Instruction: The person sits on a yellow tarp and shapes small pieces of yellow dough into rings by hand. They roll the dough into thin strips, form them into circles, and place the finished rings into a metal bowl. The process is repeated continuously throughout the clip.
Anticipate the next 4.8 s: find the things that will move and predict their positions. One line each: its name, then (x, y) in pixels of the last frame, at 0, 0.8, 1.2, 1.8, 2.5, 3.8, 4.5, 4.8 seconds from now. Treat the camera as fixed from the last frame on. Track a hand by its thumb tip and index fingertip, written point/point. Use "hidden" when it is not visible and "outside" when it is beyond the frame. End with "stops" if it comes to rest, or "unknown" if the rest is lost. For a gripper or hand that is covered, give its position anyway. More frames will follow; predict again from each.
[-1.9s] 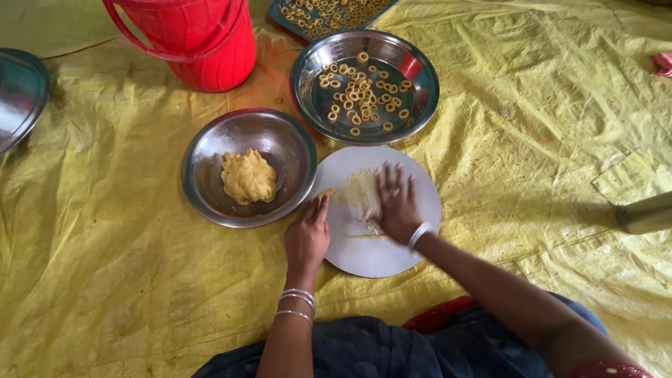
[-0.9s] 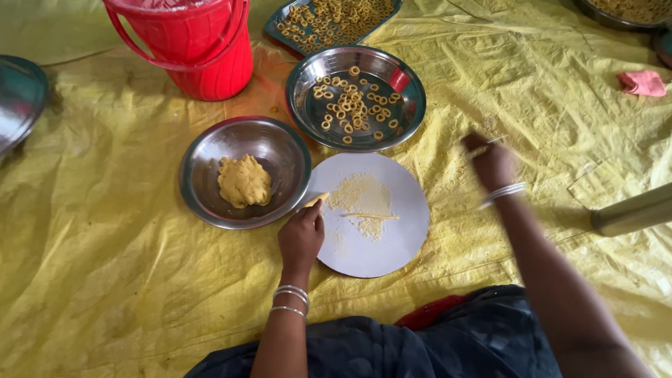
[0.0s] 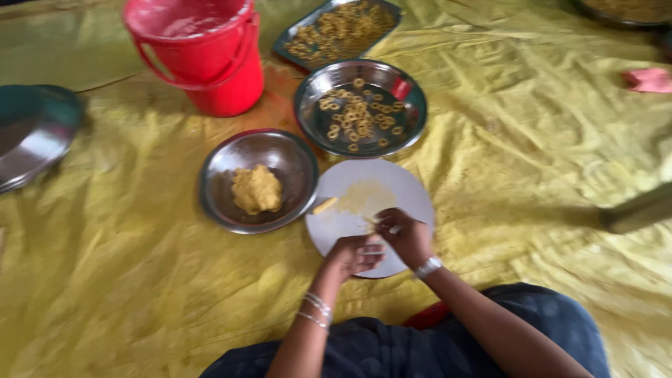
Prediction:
thin yellow dough strip: (373, 226) (366, 228) (367, 229) (361, 223) (370, 234) (365, 245) (374, 234) (379, 230)
left hand: (371, 235)/(377, 238) (361, 227)/(359, 222) (352, 225)/(347, 216) (355, 227)/(353, 218) (360, 239)/(361, 217) (358, 249)/(353, 224) (361, 245)/(358, 230) (358, 242)/(357, 231)
right hand: (381, 229)/(383, 218) (381, 234)/(377, 227) (373, 236)/(375, 230) (374, 233)/(372, 226) (371, 240)/(376, 228) (367, 248)/(367, 235) (376, 231)/(372, 231) (383, 226)/(377, 228)

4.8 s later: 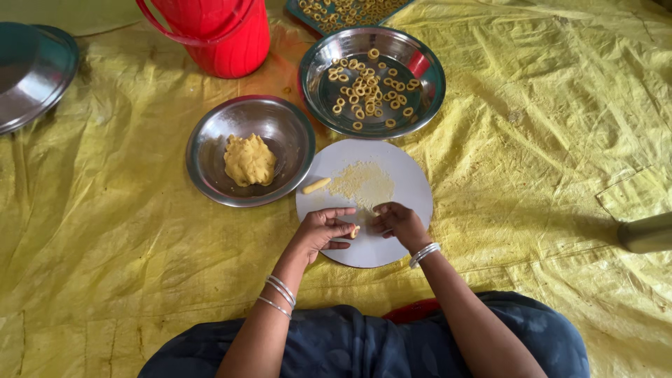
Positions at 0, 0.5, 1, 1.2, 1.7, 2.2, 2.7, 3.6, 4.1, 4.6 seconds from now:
short thick yellow dough piece: (315, 186) (321, 180) (325, 174) (325, 178) (357, 204) (348, 202) (344, 199) (360, 214) (353, 207) (347, 201)
thin yellow dough strip: (377, 215) (371, 217) (366, 212) (371, 213) (379, 209) (387, 205) (396, 196) (376, 199) hidden hidden
small yellow dough ring: (354, 231) (365, 184) hidden hidden hidden hidden hidden hidden hidden hidden
left hand: (351, 226)/(353, 214) (367, 174)/(366, 172) (326, 180)/(327, 170) (315, 184)/(313, 178) (339, 210)/(349, 201) (334, 206)/(337, 194) (341, 244)/(333, 233) (357, 221)/(358, 210) (360, 216)/(360, 212) (346, 204)/(345, 201)
right hand: (384, 210)/(377, 212) (374, 216)/(369, 213) (372, 215)/(370, 209) (375, 213)/(371, 206) (402, 191)/(402, 180) (380, 214)/(376, 213) (396, 190)/(392, 187) (380, 208)/(377, 195) (367, 213)/(367, 208) (400, 193)/(392, 191)

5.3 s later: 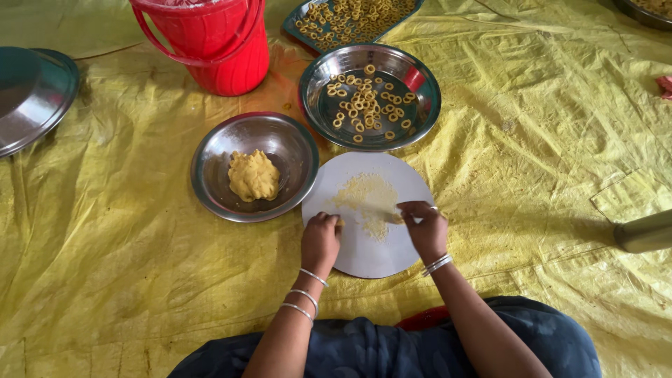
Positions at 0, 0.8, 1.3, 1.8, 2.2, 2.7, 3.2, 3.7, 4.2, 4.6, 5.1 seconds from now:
short thick yellow dough piece: (339, 222) (329, 213) (328, 214) (336, 218) (335, 219) (335, 219) (335, 219) (326, 204) (321, 200) (317, 200) (327, 202)
thin yellow dough strip: (394, 218) (402, 220) hidden hidden hidden (398, 260) (393, 237) (389, 215) (385, 194) (373, 205) (358, 219)
left hand: (340, 226)/(339, 217) (327, 219)/(327, 205) (338, 234)/(321, 197) (339, 249)/(324, 199) (337, 246)/(321, 205) (339, 248)/(320, 206) (334, 228)/(324, 207) (327, 220)/(328, 207) (337, 241)/(326, 199) (332, 241)/(323, 200) (342, 235)/(336, 193)
right hand: (401, 211)/(399, 207) (393, 218)/(393, 211) (372, 219)/(369, 216) (371, 184)/(398, 152) (368, 235)/(381, 193) (361, 289)/(370, 241) (357, 266)/(370, 223) (368, 201)/(395, 165) (375, 182)/(401, 149) (359, 238)/(371, 196) (371, 259)/(382, 214)

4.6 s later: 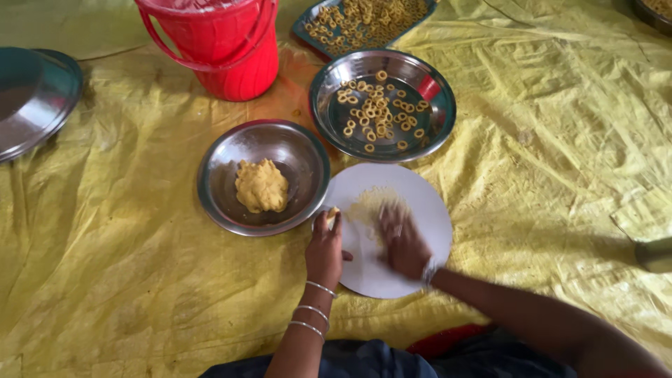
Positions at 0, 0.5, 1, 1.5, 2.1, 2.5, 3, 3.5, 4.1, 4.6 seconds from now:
short thick yellow dough piece: (332, 213) (340, 215) (322, 215) (336, 208) (333, 207) (332, 206) (334, 205) (345, 202) hidden hidden
thin yellow dough strip: (389, 218) (373, 232) (357, 246) (383, 206) (384, 202) (367, 233) (396, 228) hidden hidden hidden
left hand: (346, 255)/(337, 213) (357, 248)/(351, 206) (329, 240)/(327, 199) (350, 250)/(331, 202) (355, 253)/(327, 205) (355, 251)/(326, 204) (352, 252)/(327, 206) (373, 253)/(337, 202) (359, 257)/(347, 208) (358, 258)/(338, 205)
right hand: (374, 251)/(387, 208) (386, 274)/(398, 227) (361, 285)/(374, 240) (392, 207)/(411, 174) (390, 203)/(415, 167) (382, 257)/(385, 222) (411, 240)/(415, 219) (376, 210)/(382, 165) (379, 202)/(389, 165) (373, 230)/(380, 187)

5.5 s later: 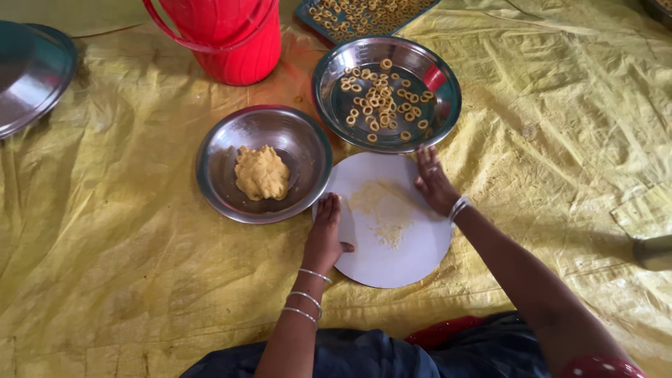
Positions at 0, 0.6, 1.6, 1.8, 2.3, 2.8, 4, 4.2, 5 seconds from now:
thin yellow dough strip: hidden hidden (368, 201) (397, 208) (374, 199) (379, 223) (376, 222) (383, 232) (378, 245)
left hand: (354, 251)/(335, 196) (352, 251)/(334, 197) (351, 246)/(335, 196) (349, 247)/(338, 197) (362, 223)/(360, 208) (370, 220)/(374, 218) (374, 232)/(366, 210) (375, 235)/(363, 208) (378, 245)/(375, 222)
right hand: (411, 177)/(410, 155) (384, 233)/(387, 190) (374, 217)/(391, 182) (417, 174)/(423, 162) (377, 185)/(379, 184) (393, 236)/(392, 233) (388, 231)/(386, 225) (388, 235)/(383, 225) (386, 241)/(383, 236)

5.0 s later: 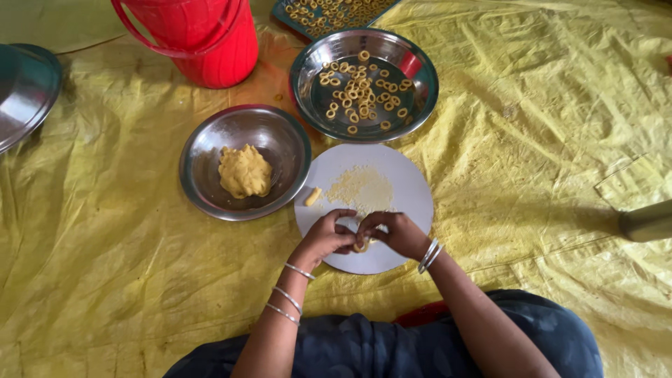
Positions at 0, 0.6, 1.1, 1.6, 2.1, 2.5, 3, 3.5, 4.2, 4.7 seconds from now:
thin yellow dough strip: (360, 235) (385, 227) (384, 228) (363, 221) (355, 219) (364, 221) (379, 215) hidden hidden hidden
small yellow dough ring: (359, 247) (358, 232) (377, 112) stops
left hand: (358, 235)/(356, 213) (359, 234)/(356, 220) (369, 139)/(366, 128) (349, 234)/(355, 236) (349, 218)/(352, 216) (349, 219)/(350, 216) (368, 237)/(367, 215) (338, 233)/(328, 214) (335, 236)/(335, 231) (344, 249)/(339, 232)
right hand: (367, 231)/(364, 226) (383, 208)/(380, 208) (386, 209)/(381, 211) (373, 216)/(368, 207) (369, 221)/(365, 212) (377, 218)/(376, 205) (392, 215)/(390, 205) (358, 248)/(375, 205) (357, 217)/(367, 172) (348, 247)/(357, 204)

